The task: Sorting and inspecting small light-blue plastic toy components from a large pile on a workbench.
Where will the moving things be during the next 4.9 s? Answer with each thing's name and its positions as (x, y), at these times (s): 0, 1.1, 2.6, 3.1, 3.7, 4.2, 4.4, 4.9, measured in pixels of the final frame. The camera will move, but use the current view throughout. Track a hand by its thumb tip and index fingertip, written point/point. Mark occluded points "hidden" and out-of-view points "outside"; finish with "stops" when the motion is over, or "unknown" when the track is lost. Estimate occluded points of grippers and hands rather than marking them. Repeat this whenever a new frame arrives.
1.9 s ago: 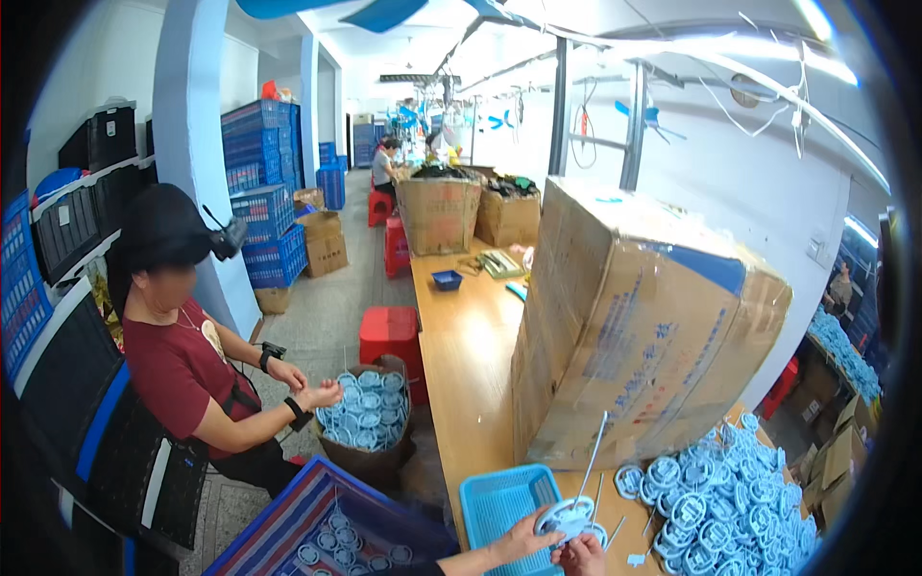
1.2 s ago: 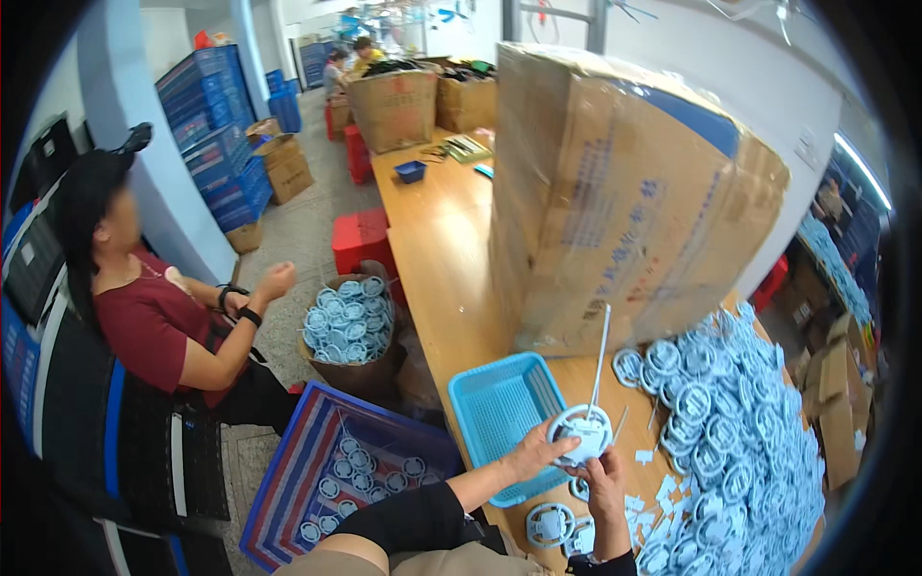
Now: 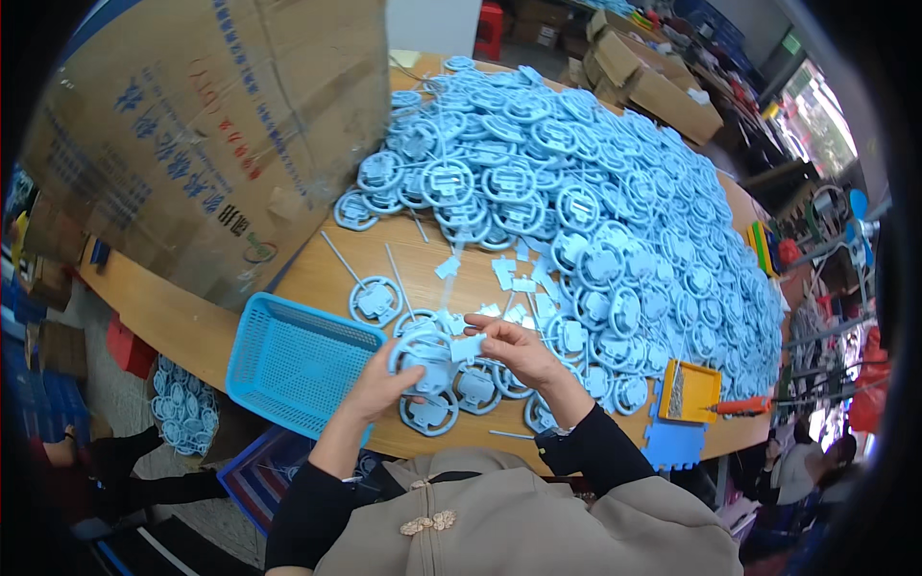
light-blue plastic ring with stem: hidden (439, 320) (424, 271) (417, 286) (586, 255) hidden hidden hidden
light-blue plastic ring with stem: hidden hidden hidden hidden (456, 247) (467, 244) (477, 237) (508, 264)
small light-blue plastic cover: hidden hidden hidden hidden hidden (523, 280) (526, 275) (522, 256)
left hand: (424, 367)/(422, 339) (443, 313)/(424, 294) (416, 275)/(414, 267) (414, 298)/(408, 276) (428, 287)/(413, 280) (456, 232)/(433, 240) (461, 232)/(442, 239) (484, 249)/(470, 251)
right hand: (483, 341)/(480, 342) (545, 298)/(546, 297) (452, 270)/(457, 275) (446, 291)/(444, 274) (589, 282)/(584, 278) (533, 292)/(532, 278) (533, 282)/(535, 271) (515, 253)/(516, 246)

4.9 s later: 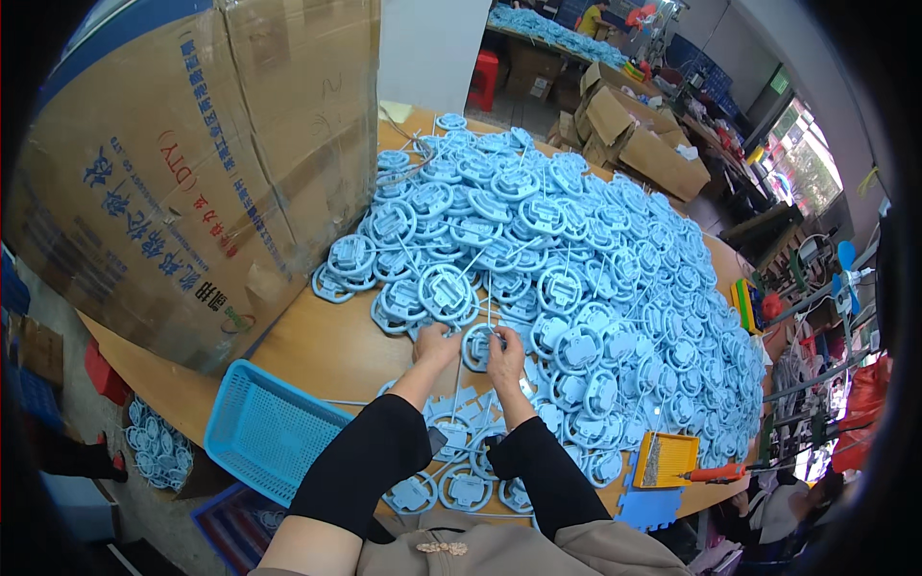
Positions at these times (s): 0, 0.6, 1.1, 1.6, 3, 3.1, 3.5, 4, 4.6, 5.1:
light-blue plastic ring with stem: hidden (429, 328) (429, 328) (429, 328) (441, 338) (444, 341) (458, 349) (458, 355) hidden hidden
light-blue plastic ring with stem: hidden (405, 294) (405, 294) (405, 294) (405, 294) (405, 294) (405, 294) (405, 294) (401, 295) (412, 352)
small light-blue plastic cover: (497, 340) (478, 357) (473, 361) (471, 355) hidden hidden hidden hidden hidden hidden
small light-blue plastic cover: hidden hidden hidden hidden (501, 352) (495, 357) (471, 358) (461, 358) hidden hidden
left hand: (459, 331)/(445, 331) (462, 367)/(456, 347) (469, 354)/(455, 340) (471, 359)/(456, 336) (446, 344)/(431, 327) (446, 347)/(433, 333) (464, 364)/(452, 336) (465, 361)/(452, 338) (389, 280)/(368, 277) (399, 348)/(408, 332)
right hand: (490, 337)/(492, 330) (481, 376)/(478, 363) (485, 367)/(489, 351) (481, 362)/(493, 349) (500, 360)/(511, 348) (499, 355)/(502, 354) (475, 360)/(481, 359) (477, 360)/(474, 349) (510, 378)/(512, 368) (491, 389)/(492, 382)

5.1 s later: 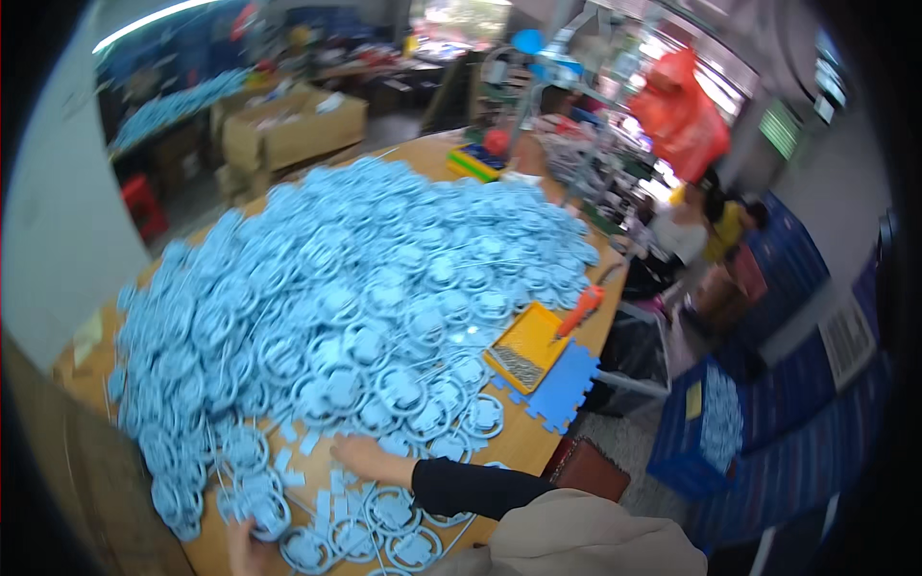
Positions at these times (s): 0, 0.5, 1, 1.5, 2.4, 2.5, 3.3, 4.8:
light-blue plastic ring with stem: (262, 511) (305, 528) (275, 514) (282, 505) hidden hidden hidden hidden
light-blue plastic ring with stem: hidden (228, 505) (228, 505) (228, 505) (222, 499) (221, 500) (248, 532) (301, 521)
small light-blue plastic cover: hidden hidden hidden hidden (309, 435) (308, 435) (316, 459) (310, 516)
left hand: (253, 518)/(247, 496) (302, 545)/(283, 519) (288, 522)/(253, 508) (292, 516)/(259, 500) (242, 503)/(219, 513) (239, 503)/(215, 513) (250, 528)/(242, 529) (315, 521)/(292, 507)
right hand: (347, 458)/(343, 452) (330, 444)/(328, 438) (286, 505)/(289, 499) (297, 503)/(289, 489) (327, 449)/(320, 441) (323, 451)/(317, 444) (321, 461)/(318, 450) (315, 510)/(304, 495)

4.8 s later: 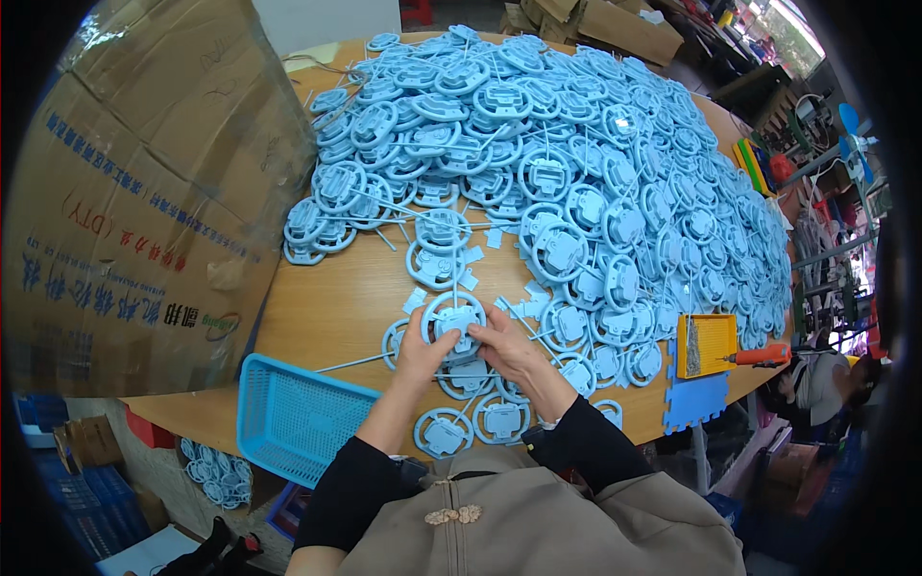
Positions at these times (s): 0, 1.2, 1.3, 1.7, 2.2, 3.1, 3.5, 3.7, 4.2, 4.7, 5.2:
light-blue plastic ring with stem: (454, 324) (484, 284) (545, 240) (595, 193) stops
light-blue plastic ring with stem: (435, 264) (435, 264) (435, 264) (433, 253) (435, 319) (463, 331) (474, 352) (499, 363) (562, 354) (641, 234) hidden
small light-blue plastic cover: hidden hidden hidden (489, 316) (460, 306) (473, 333) (476, 358) (497, 366) (557, 358) hidden hidden
left hand: (459, 333)/(445, 307) (468, 305)/(448, 283) (450, 282)/(425, 261) (437, 275)/(425, 241) (428, 332)/(423, 309) (470, 348)/(451, 312) (474, 358)/(463, 332) (496, 365)/(488, 340) (565, 365)/(557, 337) (438, 327)/(421, 299) (446, 310)/(427, 287)
right hand: (469, 323)/(463, 305) (506, 291)/(506, 282) (537, 269)/(532, 261) (498, 319)/(496, 305) (468, 317)/(474, 311) (488, 332)/(490, 331) (493, 351)/(488, 342) (514, 362)/(513, 358) (575, 361)/(570, 354) (509, 344)/(505, 332) (487, 329)/(481, 325)

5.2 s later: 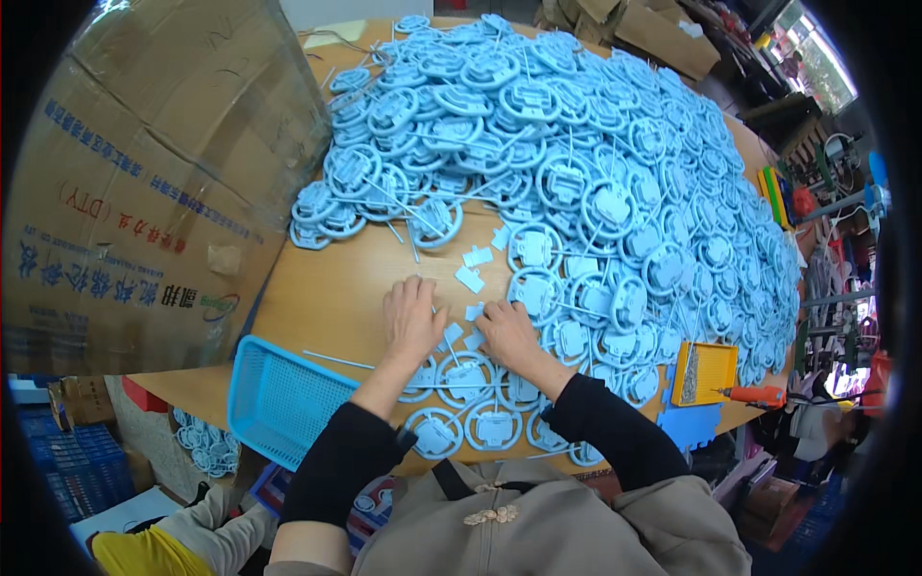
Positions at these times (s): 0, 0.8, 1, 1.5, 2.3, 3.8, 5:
light-blue plastic ring with stem: hidden (428, 276) (413, 309) (517, 330) (555, 366) (539, 378) hidden
small light-blue plastic cover: hidden (473, 286) (457, 293) (539, 343) (581, 369) hidden hidden
left hand: (447, 309)/(430, 284) (425, 256)/(428, 252) (407, 295)/(420, 288) (514, 335)/(513, 310) (544, 366)/(552, 332) (548, 384)/(544, 337) (439, 325)/(424, 275)
right hand: (487, 333)/(481, 328) (472, 322)/(471, 313) (461, 324)/(464, 319) (548, 347)/(551, 343) (591, 371)/(589, 367) (555, 381)/(543, 381) (500, 324)/(500, 322)

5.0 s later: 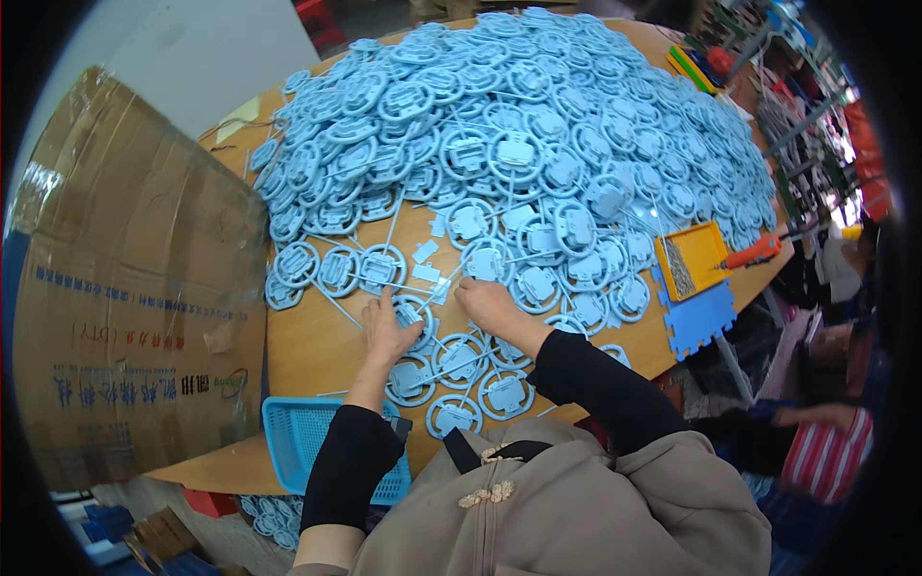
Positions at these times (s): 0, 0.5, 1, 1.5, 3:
light-blue plastic ring with stem: (409, 318) (414, 304) (379, 365) (350, 356) (375, 375)
left hand: (416, 325)/(385, 289) (423, 324)/(391, 293) (379, 370)/(363, 344) (352, 365)/(324, 365) (394, 398)/(355, 390)
right hand: (466, 301)/(466, 299) (444, 257)/(443, 252) (405, 251)/(399, 241) (387, 339)/(387, 339) (395, 369)/(382, 355)

